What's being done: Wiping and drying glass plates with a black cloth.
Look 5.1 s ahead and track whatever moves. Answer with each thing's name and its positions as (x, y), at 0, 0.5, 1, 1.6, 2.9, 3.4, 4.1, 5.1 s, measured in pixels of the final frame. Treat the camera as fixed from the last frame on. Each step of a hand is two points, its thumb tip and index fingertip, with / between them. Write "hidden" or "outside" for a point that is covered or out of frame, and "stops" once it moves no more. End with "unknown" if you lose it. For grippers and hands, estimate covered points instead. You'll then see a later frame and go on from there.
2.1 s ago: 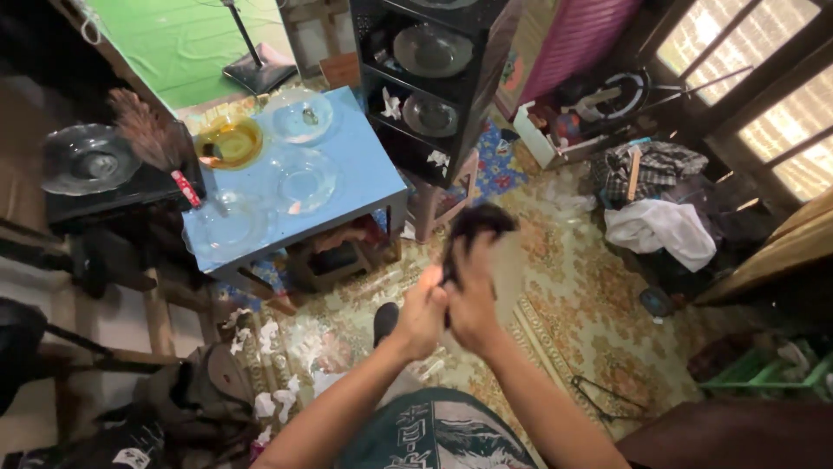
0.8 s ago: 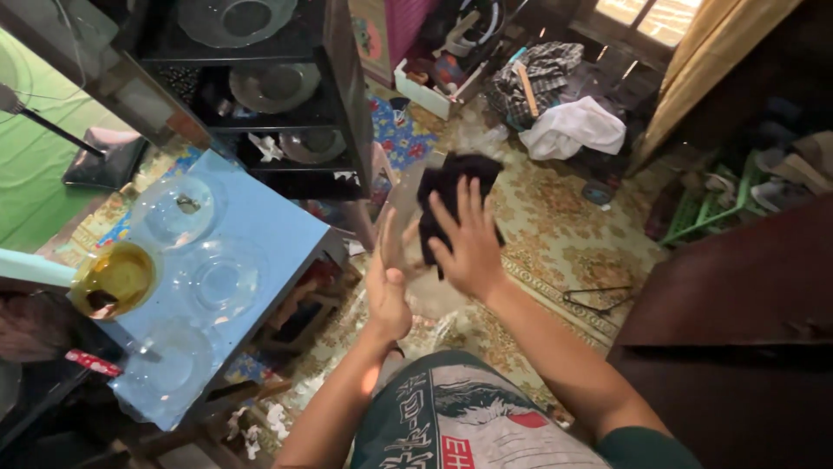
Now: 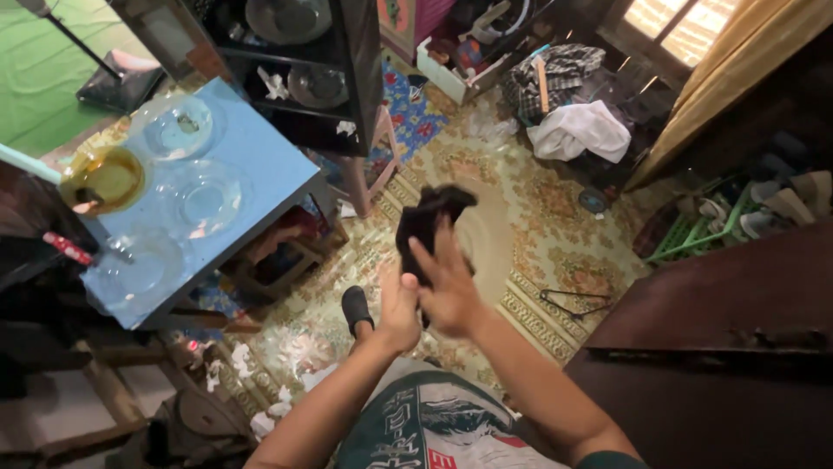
clear scalloped glass plate: (466, 251) (439, 229) (394, 176) (370, 198) (369, 246) (364, 191) (389, 200) (380, 270)
black cloth: (429, 237) (412, 225) (381, 183) (376, 201) (363, 220) (386, 190) (355, 166) (354, 249)
left hand: (408, 278)/(414, 250) (390, 253)/(394, 223) (354, 203)/(358, 167) (297, 204)/(329, 170) (409, 236)/(392, 192) (409, 207)/(404, 161) (399, 188)/(395, 140) (396, 256)/(373, 213)
right hand: (408, 284)/(410, 239) (399, 274)/(397, 225) (371, 228)/(371, 179) (448, 182)/(463, 152) (437, 213)/(407, 208) (441, 174)/(420, 180) (459, 182)/(427, 170) (438, 236)/(411, 225)

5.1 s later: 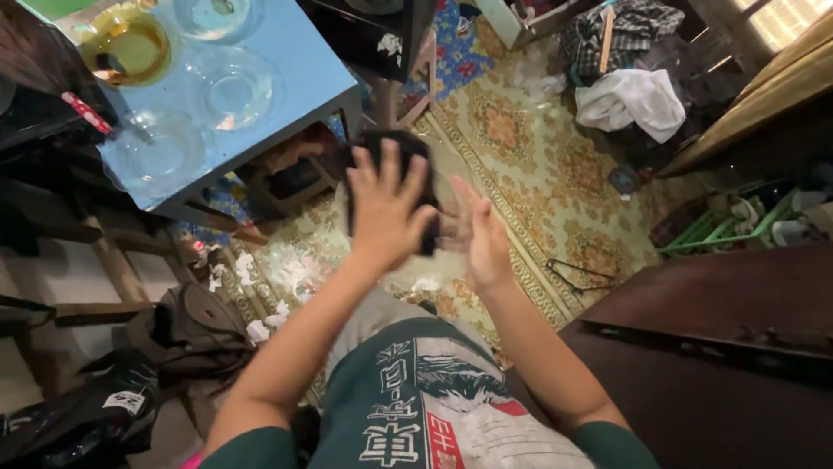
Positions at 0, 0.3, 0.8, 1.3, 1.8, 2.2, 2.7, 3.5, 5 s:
clear scalloped glass plate: (414, 220) (416, 216) (421, 185) (430, 152) (424, 167) (445, 118) (483, 186) (510, 228) (415, 137)
black cloth: (392, 191) (388, 173) (395, 183) (427, 185) (394, 145) (358, 61) (499, 201) (536, 272) (400, 91)
left hand: (434, 210)/(421, 157) (428, 192)/(423, 145) (428, 214)/(419, 160) (438, 248)/(459, 179) (389, 142)/(394, 128) (370, 98)/(363, 58) (514, 238)/(545, 199) (545, 310)/(585, 281) (426, 111)/(424, 63)
right hand: (486, 199)/(456, 180) (487, 191)/(450, 178) (479, 182)/(469, 163) (484, 159)/(480, 134) (476, 160)/(476, 153) (511, 138)/(484, 116) (561, 221)/(527, 206) (600, 273)/(554, 242) (490, 118)/(449, 144)

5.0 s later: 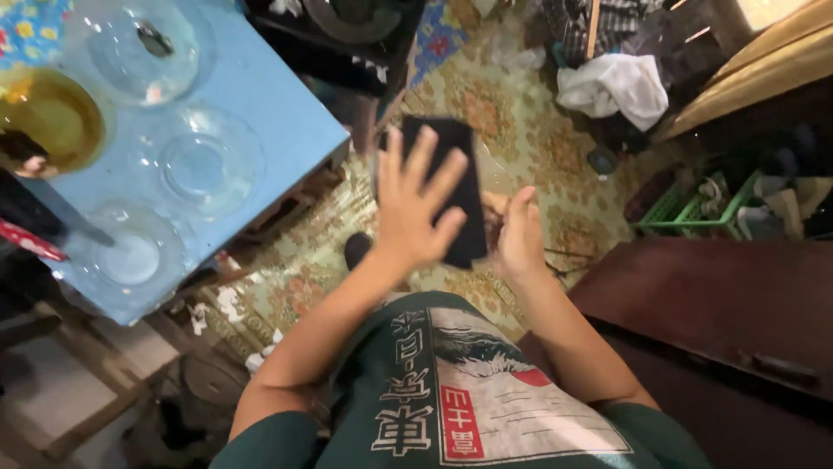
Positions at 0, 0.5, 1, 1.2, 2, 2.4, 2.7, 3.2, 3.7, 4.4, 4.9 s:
clear scalloped glass plate: (437, 208) (421, 146) (451, 201) (499, 241) (551, 327) (540, 339) (528, 316) (507, 271) (492, 245) (527, 335) (543, 357)
black cloth: (433, 189) (438, 157) (485, 222) (482, 226) (566, 364) (596, 398) (576, 361) (529, 297) (521, 277) (582, 397) (606, 432)
left hand: (466, 209)/(462, 156) (459, 182)/(476, 124) (502, 242)/(540, 199) (486, 232)/(512, 185) (565, 363)/(600, 338) (601, 400)/(643, 380) (586, 372)/(618, 339) (554, 324)/(580, 281) (540, 295)/(573, 270) (595, 411)/(628, 383) (611, 447)/(648, 429)
right hand: (529, 192)/(476, 211) (527, 151)/(470, 170) (560, 223)/(501, 228) (594, 257)/(523, 240) (636, 340)/(582, 321) (623, 358)/(567, 329) (609, 333)/(549, 309) (598, 296)/(533, 251) (601, 272)/(538, 238) (621, 350)/(555, 316) (638, 382)/(579, 335)

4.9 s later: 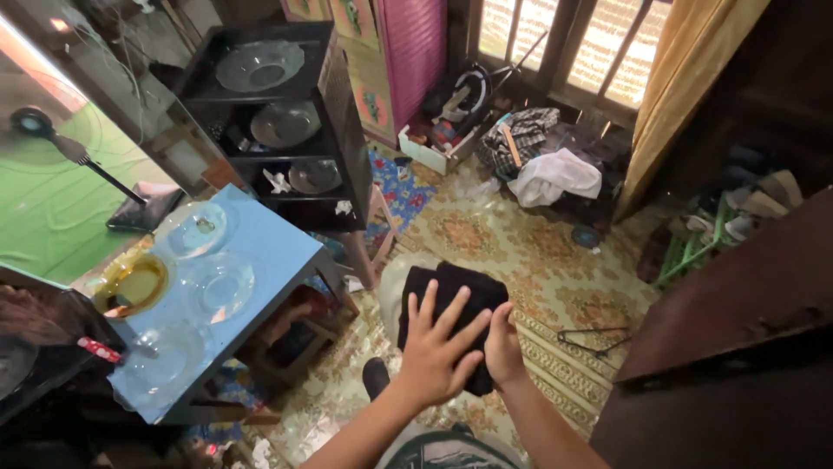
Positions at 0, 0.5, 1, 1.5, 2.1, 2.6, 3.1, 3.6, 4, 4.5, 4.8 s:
clear scalloped glass plate: (435, 315) (422, 304) (390, 266) (370, 236) (341, 213) (346, 212) (412, 248) (450, 280) (446, 293) (405, 270) (388, 249)
black cloth: (453, 323) (434, 301) (386, 248) (344, 207) (311, 182) (318, 180) (380, 235) (466, 291) (448, 282) (403, 262) (359, 210)
left hand: (473, 343)/(476, 305) (454, 324)/(462, 287) (406, 269)/(407, 233) (354, 215)/(352, 187) (322, 192)/(321, 164) (339, 193)/(333, 158) (398, 248)/(392, 212) (494, 325)/(503, 283) (471, 296)/(477, 258) (431, 282)/(431, 243) (375, 216)/(375, 183)
right hand: (512, 307)/(466, 295) (497, 285)/(458, 276) (450, 249)/(423, 255) (406, 215)/(391, 243) (376, 193)/(361, 221) (393, 187)/(379, 213) (474, 237)/(436, 244) (530, 277)/(489, 275) (526, 278)/(478, 283) (471, 257)/(437, 267) (451, 230)/(407, 248)

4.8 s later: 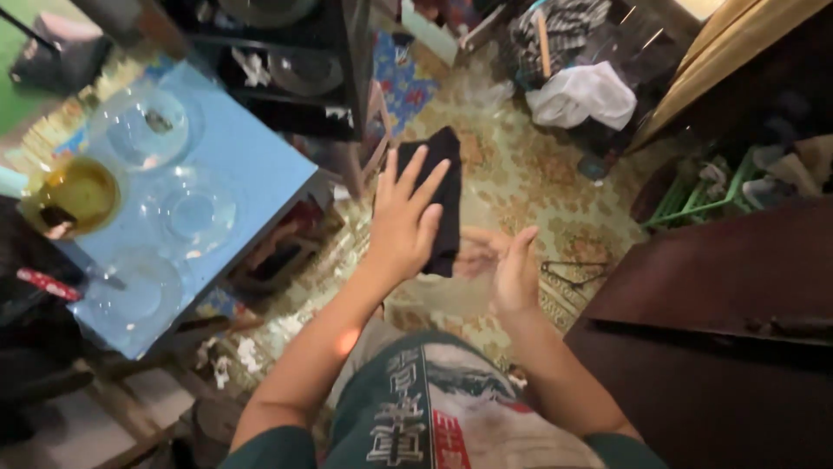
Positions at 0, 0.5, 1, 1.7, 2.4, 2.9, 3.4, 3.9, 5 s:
clear scalloped glass plate: (441, 238) (440, 213) (476, 245) (516, 290) (471, 279) (429, 222) (423, 186) (470, 237) (544, 324)
black cloth: (424, 203) (412, 175) (477, 239) (546, 316) (462, 248) (399, 184) (396, 149) (461, 214) (601, 371)
left hand: (444, 214)/(452, 170) (426, 185)/(429, 140) (498, 251)/(512, 206) (563, 340)/(587, 309) (480, 263)/(489, 226) (406, 186)/(408, 151) (413, 160)/(418, 111) (469, 217)/(479, 168) (621, 393)/(657, 360)
right hand: (530, 232)/(463, 237) (520, 199)/(456, 208) (569, 240)/(500, 235) (609, 294)/(563, 285) (549, 264)/(492, 276) (503, 198)/(454, 214) (501, 168)/(446, 177) (543, 223)/(492, 220) (634, 334)/(578, 318)

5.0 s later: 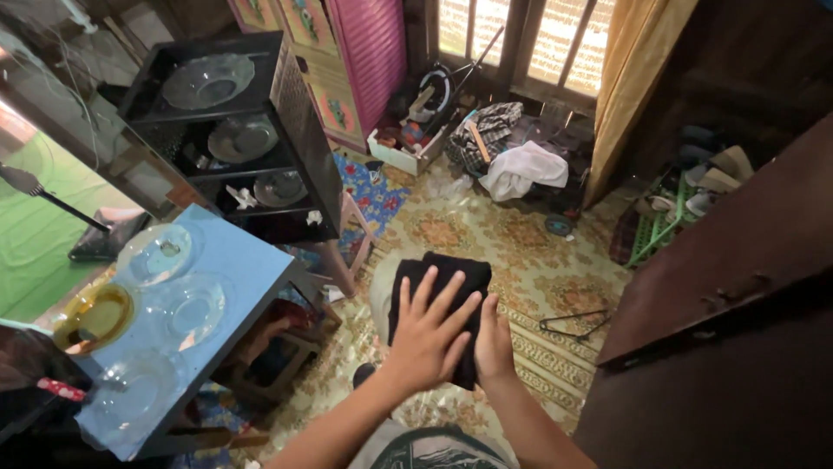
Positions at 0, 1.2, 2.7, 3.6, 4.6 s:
clear scalloped glass plate: (426, 310) (339, 251) (351, 292) (228, 234) (246, 205)
black cloth: (439, 315) (298, 221) (380, 275) (234, 234) (287, 220)
left hand: (465, 334)/(474, 294) (299, 219)/(295, 189) (297, 271)/(295, 259) (194, 255)/(224, 240) (218, 220)/(245, 209)
right hand: (494, 298)/(460, 303) (383, 225)/(353, 246) (398, 258)/(394, 252) (223, 251)/(231, 218) (282, 224)/(305, 203)

